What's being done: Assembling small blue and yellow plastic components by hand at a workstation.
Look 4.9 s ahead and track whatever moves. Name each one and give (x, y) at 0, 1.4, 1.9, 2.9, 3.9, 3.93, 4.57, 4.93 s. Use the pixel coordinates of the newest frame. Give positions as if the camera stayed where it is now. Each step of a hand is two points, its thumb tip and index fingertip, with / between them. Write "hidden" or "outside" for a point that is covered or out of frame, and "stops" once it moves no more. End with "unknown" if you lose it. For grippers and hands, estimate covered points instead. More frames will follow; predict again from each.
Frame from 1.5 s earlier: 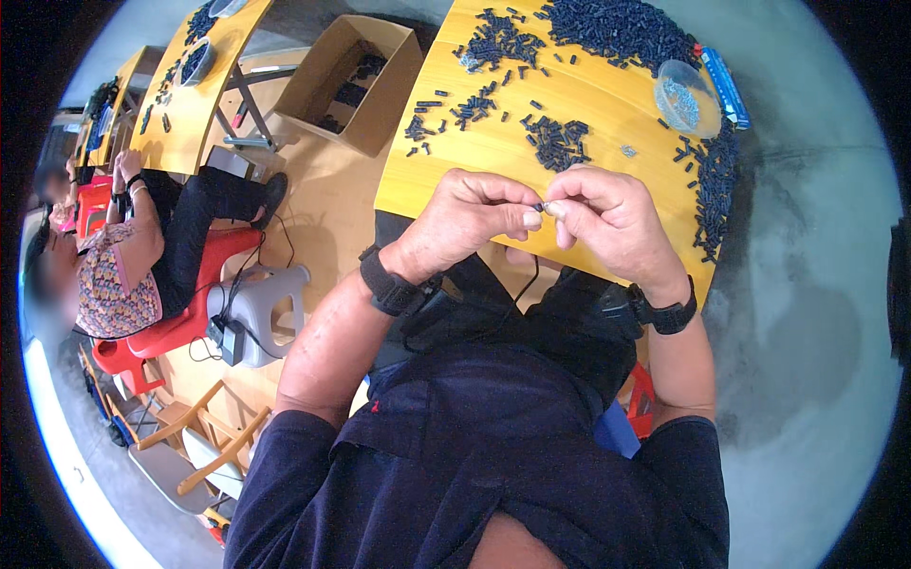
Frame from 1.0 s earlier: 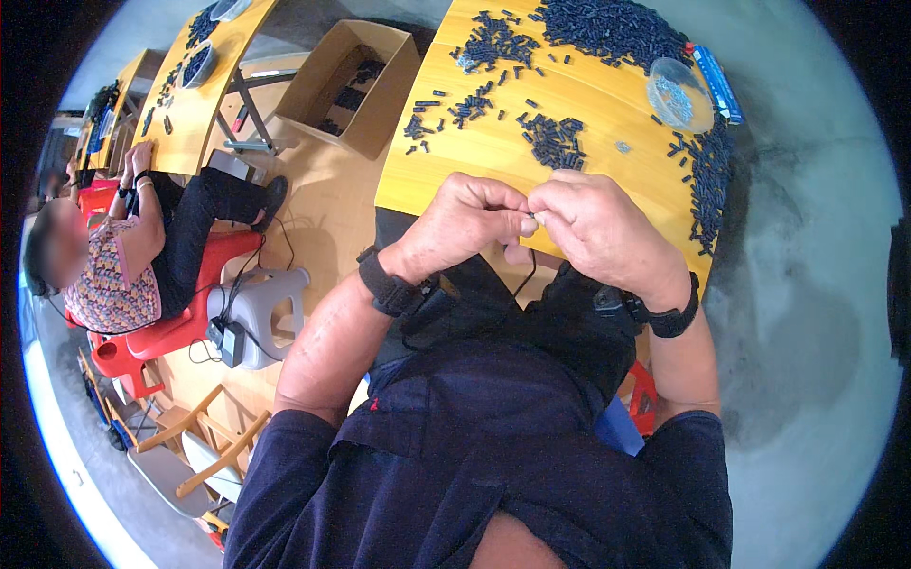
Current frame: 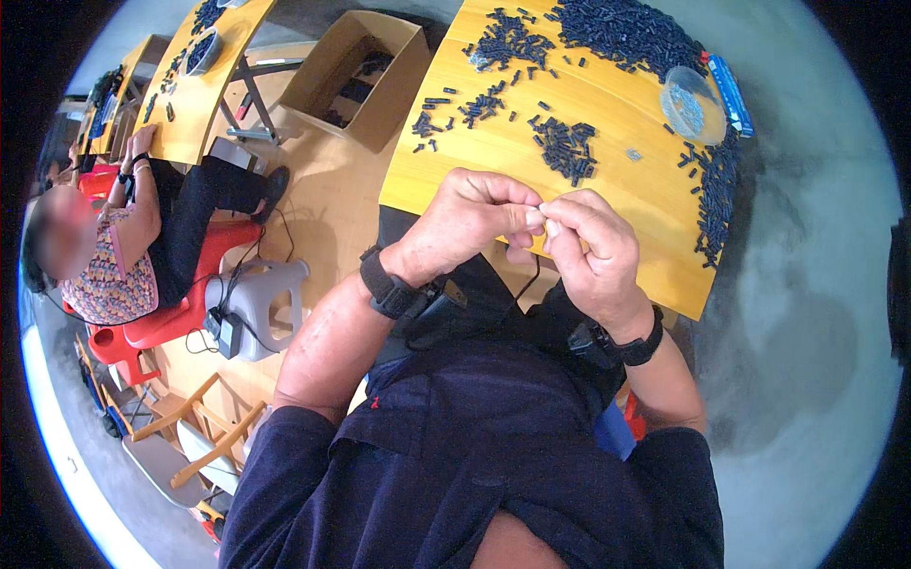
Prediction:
dark blue plastic sleeve: hidden (517, 199) (518, 195) (533, 217) (533, 217) (532, 216) (539, 209) (544, 204)
small dark plastic pin: hidden hidden (545, 158) (543, 218) (540, 218) (539, 217) (546, 209) (550, 204)
left hand: (537, 214)/(544, 214) (514, 207)/(521, 206) (514, 202)/(521, 198) (529, 226)/(536, 222) (529, 224)/(537, 220) (529, 224)/(536, 221) (534, 219)/(539, 220) (539, 213)/(549, 205)
right hand: (556, 222)/(548, 214) (490, 127)/(494, 132) (555, 160)/(549, 156) (558, 215)/(552, 219) (556, 211)/(553, 222) (555, 210)/(553, 222) (546, 205)/(543, 217) (561, 190)/(549, 202)

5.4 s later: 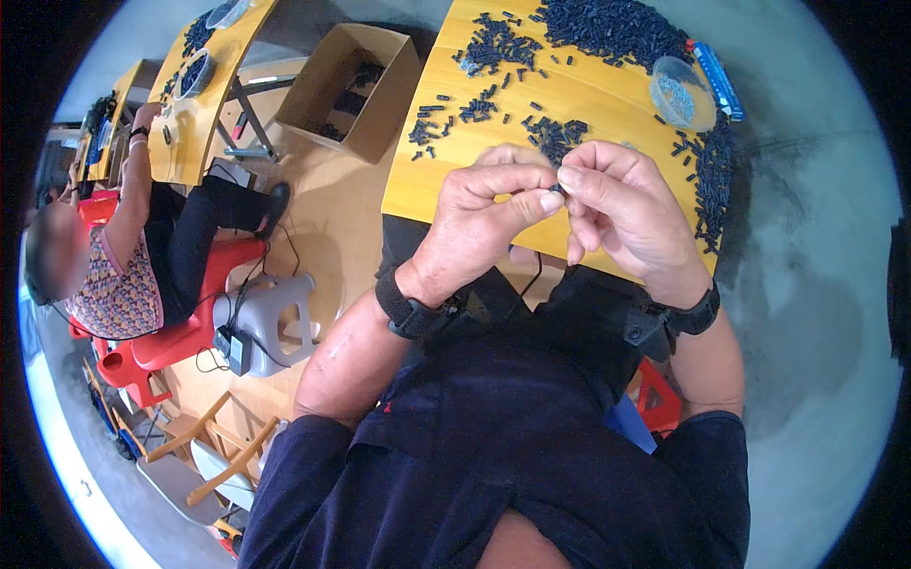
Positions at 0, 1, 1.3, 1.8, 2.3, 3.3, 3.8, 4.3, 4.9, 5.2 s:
dark blue plastic sleeve: (557, 189) (561, 213) (558, 217) (544, 219) (532, 220) hidden hidden hidden hidden hidden
left hand: (552, 204)/(559, 189) (560, 223)/(575, 213) (552, 228)/(576, 221) (550, 229)/(568, 219) (527, 232)/(534, 231) (481, 190)/(485, 190) stops
right hand: (570, 167)/(564, 184) (570, 169)/(569, 246) (562, 174)/(562, 249) (544, 177)/(554, 248) (551, 176)/(537, 254) (651, 181)/(668, 199) (647, 180)/(661, 177) (654, 161)/(664, 161) (582, 147)/(588, 149) (550, 129)/(557, 131)

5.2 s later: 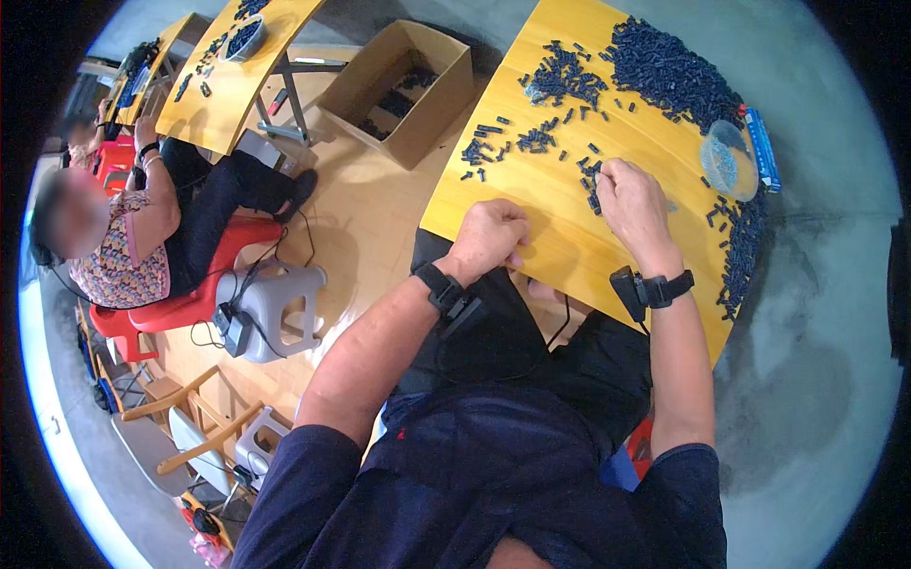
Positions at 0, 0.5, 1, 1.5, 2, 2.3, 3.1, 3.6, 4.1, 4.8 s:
dark blue plastic sleeve: (594, 148) (594, 148) (591, 147) (588, 146) (586, 194) (551, 226) hidden hidden (528, 225) (528, 225)
left hand: (525, 225)/(526, 225) (528, 224)/(527, 224) (526, 226)/(526, 225) (527, 226)/(527, 225) (545, 213)/(547, 203) (547, 227)/(554, 229) (541, 232)/(546, 238) (526, 223)/(527, 227) (531, 232)/(529, 235) (529, 232)/(529, 235)
right hand: (604, 176)/(610, 179) (633, 213)/(637, 215) (603, 144)/(608, 146) (592, 155)/(590, 153) (585, 202)/(580, 196) (556, 236)/(549, 231) (543, 258)/(544, 241) (632, 238)/(631, 238) (679, 208)/(680, 206) (664, 213)/(662, 204)

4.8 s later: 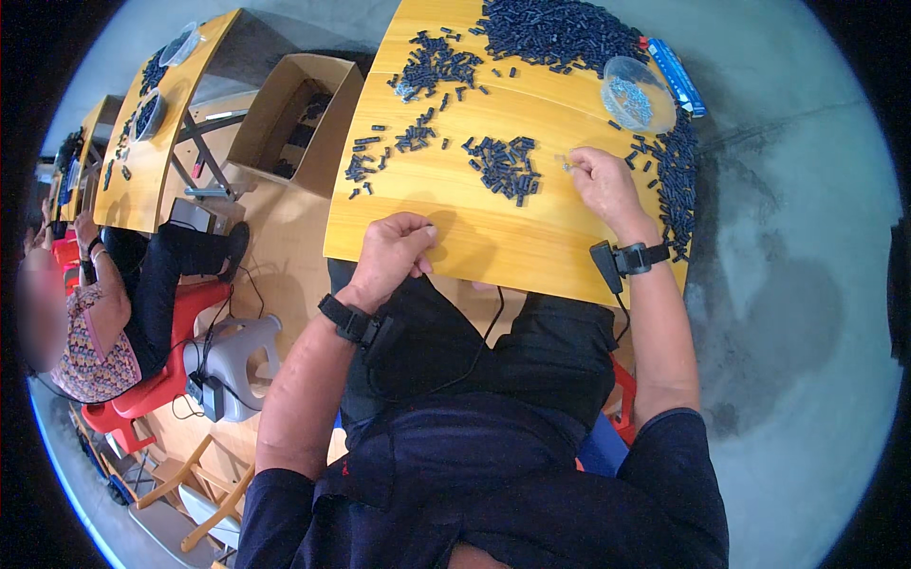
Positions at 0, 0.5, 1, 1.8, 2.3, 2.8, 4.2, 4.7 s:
dark blue plastic sleeve: (430, 225) hidden hidden hidden (431, 225) (480, 224) (495, 252) (488, 240)
tiny light blue ring: hidden hidden hidden hidden (557, 139) (520, 205) hidden (490, 245)
left hand: (432, 231)/(435, 234) (433, 232)/(434, 233) (435, 234)/(435, 235) (436, 233)/(438, 236) (429, 231)/(435, 229) (475, 240)/(484, 226) (494, 261)/(497, 257) (484, 253)/(491, 248)
right hand: (577, 170)/(573, 162) (577, 149)/(577, 144) (562, 118)/(565, 119) (558, 123)/(557, 123) (557, 134)/(550, 133) (535, 204)/(524, 204) (518, 260)/(506, 257) (509, 247)/(506, 249)

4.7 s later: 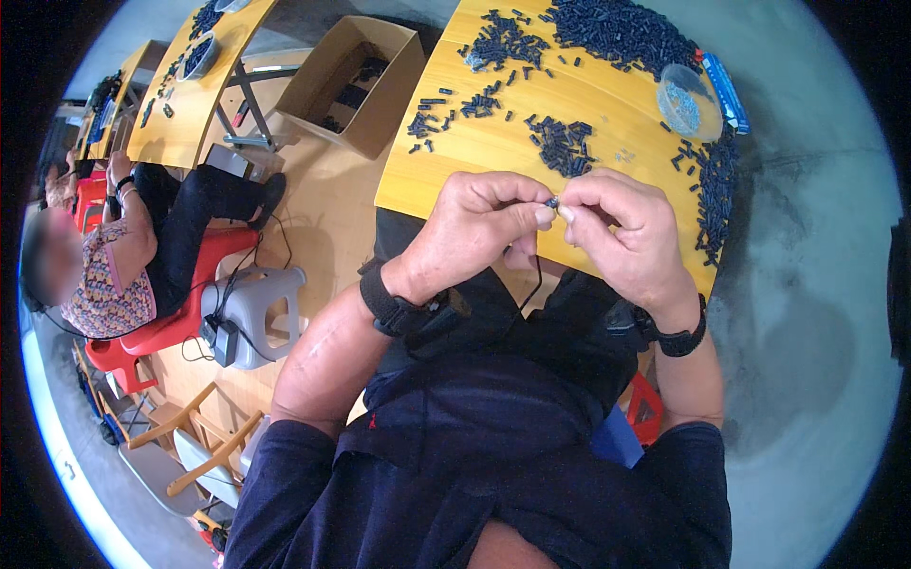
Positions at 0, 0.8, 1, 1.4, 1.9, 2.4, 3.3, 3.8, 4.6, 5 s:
dark blue plastic sleeve: (551, 203) (537, 206) (547, 209) (549, 211) (545, 206) (534, 183) (552, 195) (552, 198) (550, 187) (575, 186)
tiny light blue ring: (557, 205) (551, 207) (550, 208) (552, 210) (545, 196) (537, 183) hidden hidden hidden hidden
small dark plastic pin: hidden hidden hidden hidden hidden (521, 130) (563, 187) (559, 191) hidden hidden
left hand: (546, 214)/(552, 212) (537, 214)/(546, 210) (543, 218)/(548, 214) (545, 221)/(549, 217) (544, 215)/(548, 211) (527, 194)/(536, 188) (547, 207)/(554, 201) (545, 210)/(553, 206) (548, 199)/(554, 204) (571, 198)/(578, 200)
right hand: (573, 210)/(571, 210) (556, 212)/(550, 208) (552, 145)/(549, 151) (513, 110)/(508, 111) (494, 118)/(490, 114) (530, 128)/(524, 127) (578, 187)/(571, 181) (571, 193)/(565, 187) (568, 187)/(560, 179) (591, 184)/(577, 178)

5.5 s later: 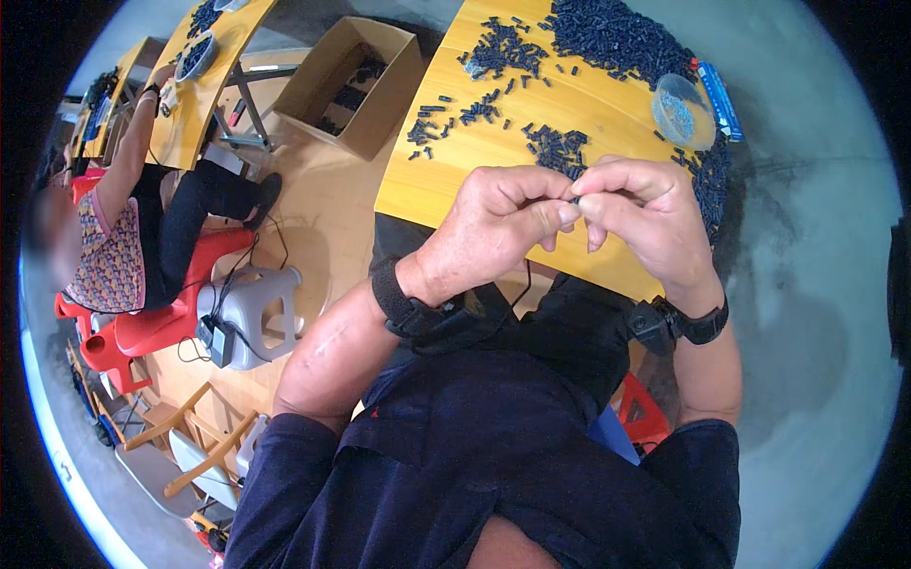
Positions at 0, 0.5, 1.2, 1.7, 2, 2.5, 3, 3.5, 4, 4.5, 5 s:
dark blue plastic sleeve: (574, 201) (578, 182) (587, 196) (580, 216) (577, 227) (568, 220) (561, 215) hidden hidden hidden hidden
left hand: (572, 213)/(579, 213) (574, 199)/(582, 189) (581, 214)/(595, 206) (577, 237)/(599, 224) (575, 244)/(599, 232) (560, 241)/(574, 244) (557, 223)/(566, 229) (505, 218)/(504, 208) (474, 185)/(476, 187) stops
right hand: (589, 196)/(575, 198) (596, 166)/(586, 189) (608, 158)/(585, 244) (585, 178)/(586, 258) (579, 186)/(585, 262) (565, 200)/(566, 262) (593, 188)/(561, 253) (609, 205)/(606, 232) (662, 205)/(674, 217) (611, 192)/(617, 197) (638, 176)/(639, 177)

